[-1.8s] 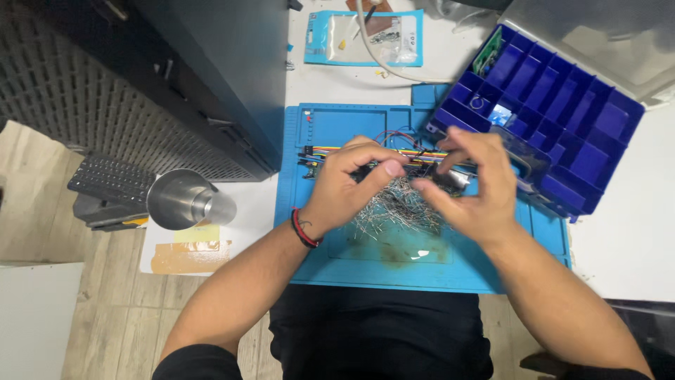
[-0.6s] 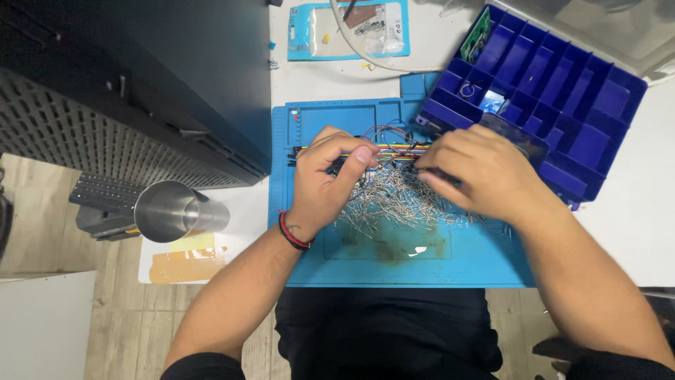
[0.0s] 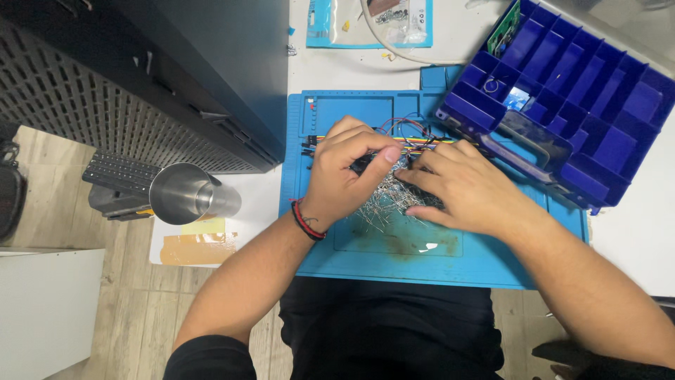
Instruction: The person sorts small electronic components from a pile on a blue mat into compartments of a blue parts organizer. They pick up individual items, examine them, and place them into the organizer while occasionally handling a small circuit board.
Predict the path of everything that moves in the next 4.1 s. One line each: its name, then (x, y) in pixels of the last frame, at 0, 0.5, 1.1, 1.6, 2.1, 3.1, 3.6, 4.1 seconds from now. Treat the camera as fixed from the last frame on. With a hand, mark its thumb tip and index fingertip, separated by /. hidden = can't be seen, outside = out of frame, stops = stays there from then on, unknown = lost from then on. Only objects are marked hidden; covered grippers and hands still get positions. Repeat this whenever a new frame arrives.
left hand: (396, 149)/(401, 150) (398, 166)/(412, 162) (415, 177)/(417, 168) (411, 165)/(410, 166) (412, 166)/(419, 160) stops
right hand: (400, 215)/(404, 180) (412, 185)/(414, 177) (430, 162)/(431, 158) (437, 155)/(440, 146) (429, 161)/(426, 159) (427, 161)/(426, 162) (428, 161)/(429, 160) (407, 183)/(430, 131)

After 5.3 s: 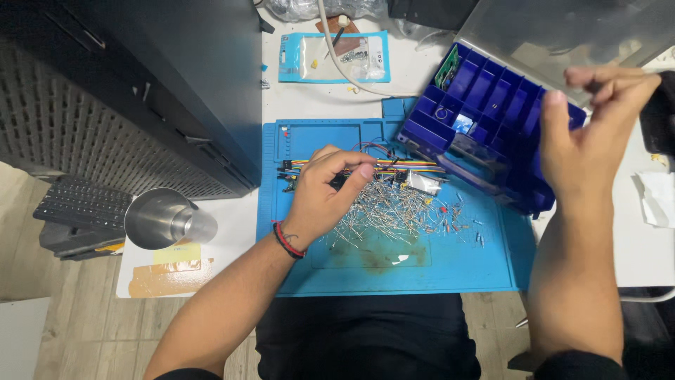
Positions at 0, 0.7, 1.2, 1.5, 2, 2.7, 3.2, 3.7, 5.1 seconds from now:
left hand: (369, 169)/(374, 164) (352, 160)/(368, 167) (339, 158)/(366, 165) (334, 157)/(363, 163) (333, 156)/(356, 160) (369, 177)/(374, 164) (381, 189)/(382, 180) (380, 191)/(379, 187) (381, 190)/(381, 186)
right hand: (564, 93)/(599, 99) (406, 332)/(422, 333) (410, 342)/(388, 350) (438, 339)/(419, 337) (373, 213)/(383, 199) (389, 183)/(387, 180) stops

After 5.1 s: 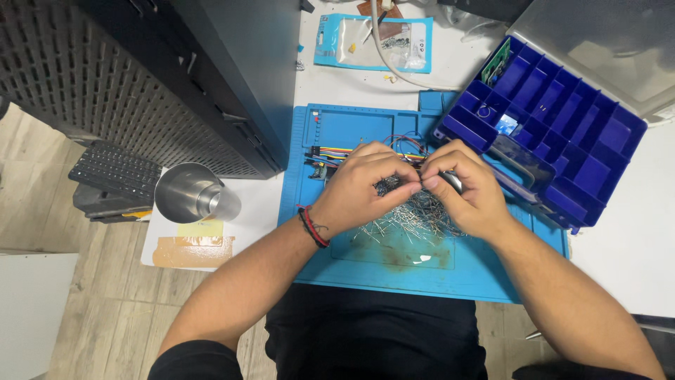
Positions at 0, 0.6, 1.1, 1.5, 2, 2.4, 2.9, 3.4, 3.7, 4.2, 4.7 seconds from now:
left hand: (415, 185)/(416, 182) (415, 177)/(416, 173) (413, 177)/(415, 168) (417, 180)/(422, 173) stops
right hand: (424, 177)/(424, 175) (435, 178)/(452, 143) (411, 184)/(422, 164) (423, 173)/(427, 170) (426, 173)/(429, 171) (428, 176)/(430, 174) (429, 177)/(429, 176) (423, 179)/(428, 176) (423, 180)/(427, 177) (424, 180)/(431, 176) (427, 177)/(434, 174)

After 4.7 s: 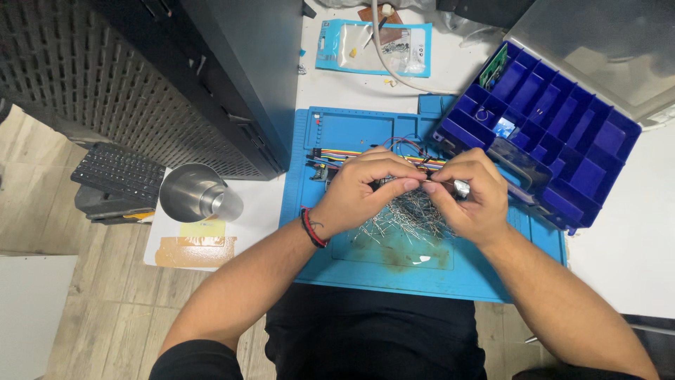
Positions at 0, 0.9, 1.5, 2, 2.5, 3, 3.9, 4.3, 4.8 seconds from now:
left hand: (416, 181)/(424, 176) (414, 181)/(413, 179) (413, 179)/(410, 179) (414, 180)/(413, 178) (416, 181)/(417, 178) (416, 182)/(415, 180) (415, 187)/(417, 183) (413, 188)/(416, 185) (416, 186)/(417, 177)
right hand: (426, 178)/(434, 175) (428, 174)/(430, 171) (427, 180)/(429, 175) (425, 178)/(425, 176) (428, 178)/(428, 175) (426, 177)/(424, 175) (424, 184)/(420, 183) (423, 185)/(420, 183) (405, 197)/(427, 152)

